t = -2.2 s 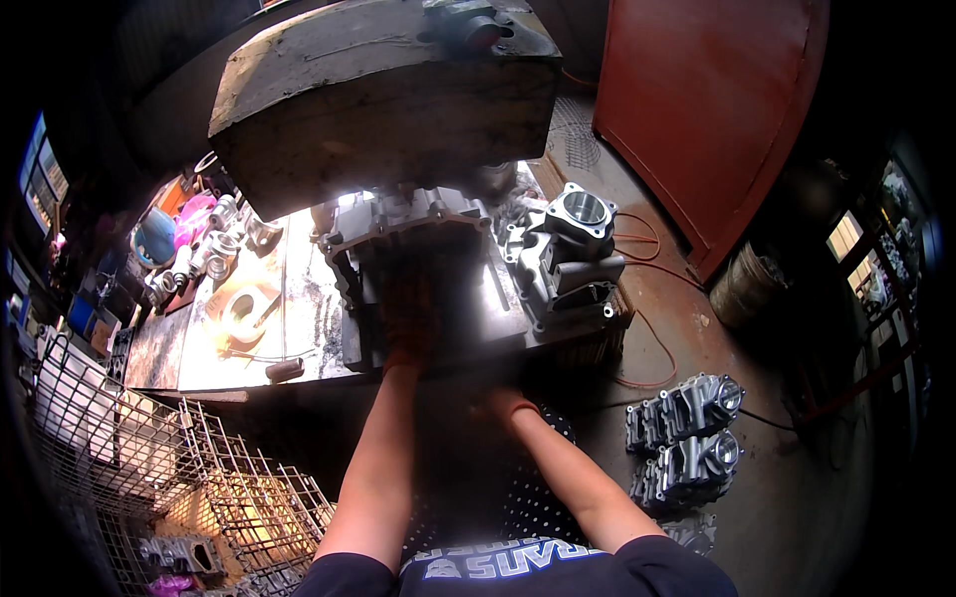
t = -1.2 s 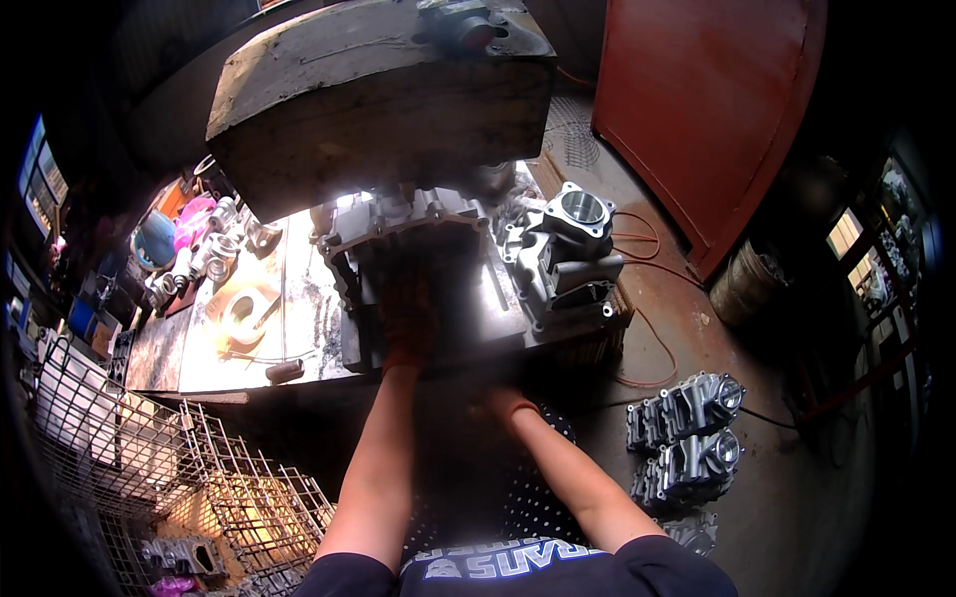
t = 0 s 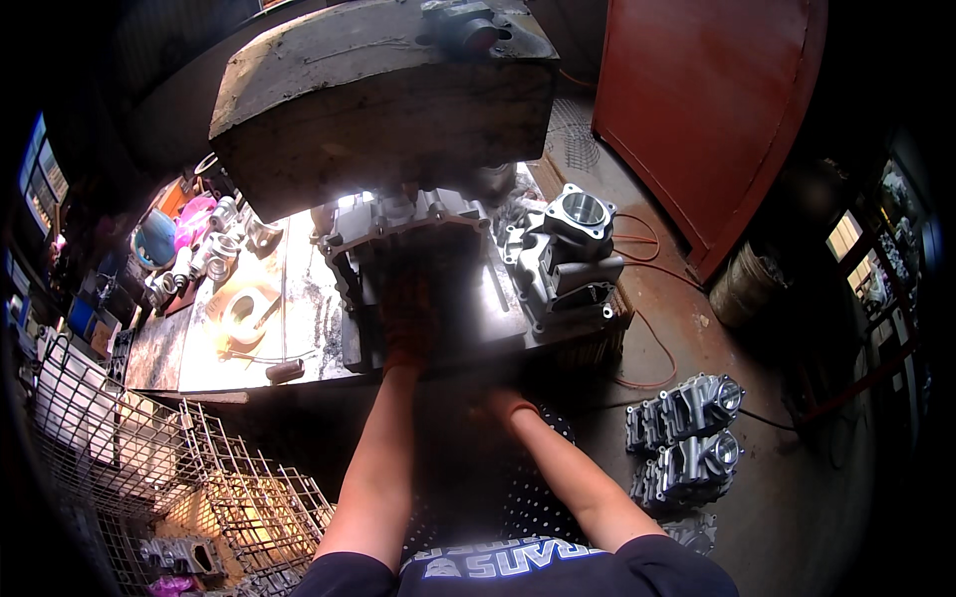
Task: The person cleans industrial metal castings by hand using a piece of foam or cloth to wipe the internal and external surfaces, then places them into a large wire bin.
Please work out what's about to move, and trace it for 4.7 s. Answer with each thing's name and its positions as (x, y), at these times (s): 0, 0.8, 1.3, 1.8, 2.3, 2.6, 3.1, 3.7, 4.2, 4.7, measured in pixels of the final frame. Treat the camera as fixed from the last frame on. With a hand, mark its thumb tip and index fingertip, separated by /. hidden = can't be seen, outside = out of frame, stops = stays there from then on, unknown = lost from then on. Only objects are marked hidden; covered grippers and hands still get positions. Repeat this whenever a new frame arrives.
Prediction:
right hand: (471, 414)/(473, 401) (470, 414)/(474, 401) (469, 415)/(472, 400) (470, 419)/(470, 402) (463, 417)/(457, 393) (473, 354)/(493, 324) (473, 292)/(489, 280) stops

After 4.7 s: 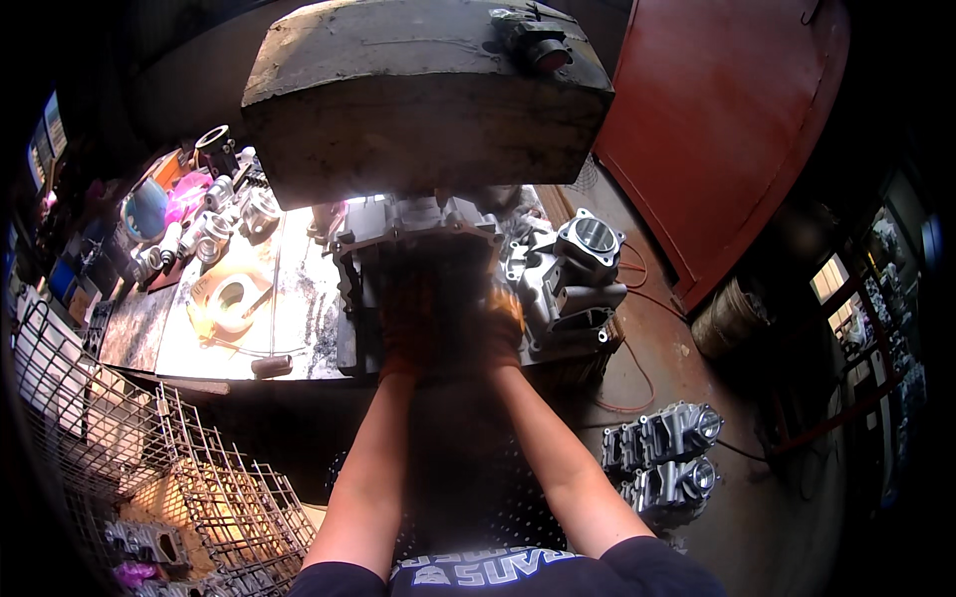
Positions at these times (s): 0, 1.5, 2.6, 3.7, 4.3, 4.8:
silver aluminium crankcase casting: (423, 272) (409, 274) (708, 576) hidden hidden hidden
silver aluminium crankcase casting: hidden hidden hidden outside (241, 596) (226, 587)
left hand: (428, 312)/(426, 276) (339, 253)/(350, 241) (629, 572)/(666, 565) (411, 460)/(415, 429) (238, 593)/(207, 584) (201, 584)/(178, 574)
right hand: (472, 309)/(488, 296) (470, 309)/(488, 288) (740, 541)/(740, 529) (706, 511)/(715, 506) (379, 487)/(351, 476) (531, 450)/(522, 428)

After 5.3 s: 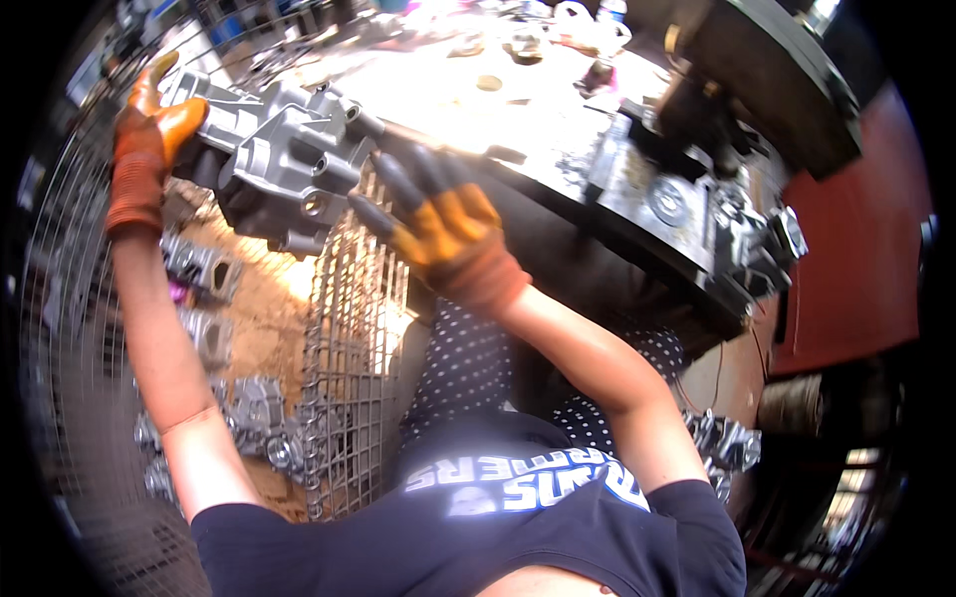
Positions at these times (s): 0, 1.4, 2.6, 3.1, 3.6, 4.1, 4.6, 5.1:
silver aluminium crankcase casting: hidden (732, 505) (732, 505) (732, 505) (732, 505) (643, 547) (641, 550) (649, 566)
silver aluminium crankcase casting: (269, 157) (683, 175) (675, 161) (704, 155) (675, 163) (696, 166) (718, 190) (711, 182)
silver aluminium crankcase casting: hidden hidden hidden hidden hidden (629, 526) (639, 532) (648, 544)
left hand: (199, 105)/(186, 60) (643, 138)/(643, 133) (635, 121)/(637, 114) (649, 124)/(639, 89) (657, 198)/(666, 170) (644, 179)/(653, 150) (654, 182)/(670, 150) (649, 174)/(661, 142)
right hand: (418, 222)/(373, 200) (697, 244)/(710, 232) (740, 219)/(761, 207) (843, 145)/(861, 145) (818, 248)/(840, 243) (626, 531)/(620, 521) (634, 554)/(636, 546) (630, 566)/(629, 551)

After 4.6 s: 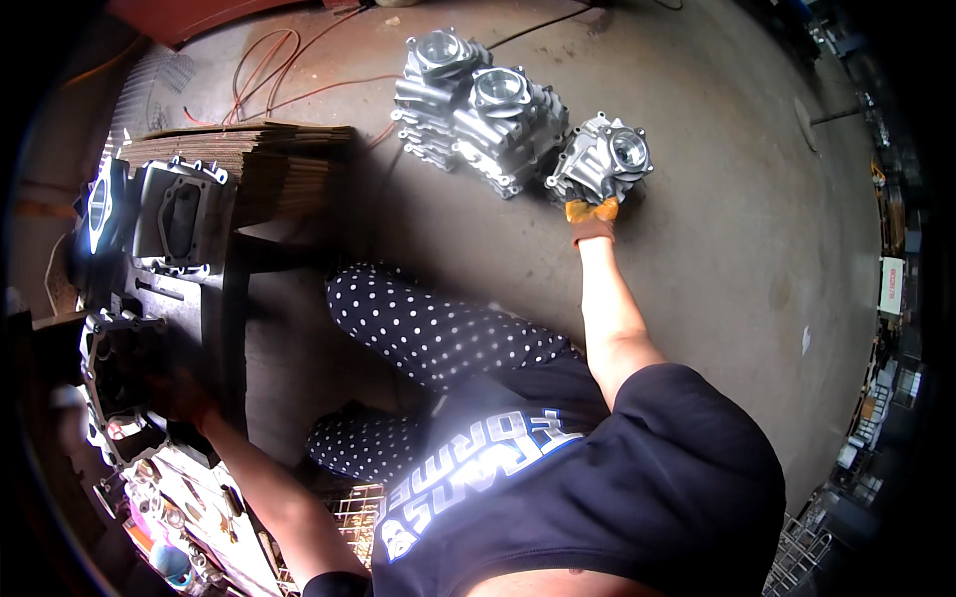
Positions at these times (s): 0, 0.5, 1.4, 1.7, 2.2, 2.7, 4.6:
silver aluminium crankcase casting: (603, 160) (626, 137) (628, 136) (628, 136) (628, 136) (628, 136) hidden
silver aluminium crankcase casting: (127, 381) (129, 385) (130, 385) (136, 386) (142, 372) (144, 359) (126, 379)
stack of silver crankcase castings: (508, 128) (508, 128) (525, 117) (535, 112) (540, 102) (514, 136) hidden
silver aluminium crankcase casting: (575, 191) (594, 165) (607, 173) (607, 173) hidden hidden hidden
left hand: (167, 356)/(133, 359) (164, 357)/(133, 362) (168, 369)/(143, 372) (170, 374)/(148, 377) (183, 345)/(146, 355) (185, 355)/(157, 356) (138, 363)/(122, 372)
right hand: (609, 178)/(597, 168) (626, 173)/(604, 170) (531, 182)/(537, 176) (559, 174)/(564, 171) (558, 146)/(565, 141) (494, 193)/(500, 187) unknown

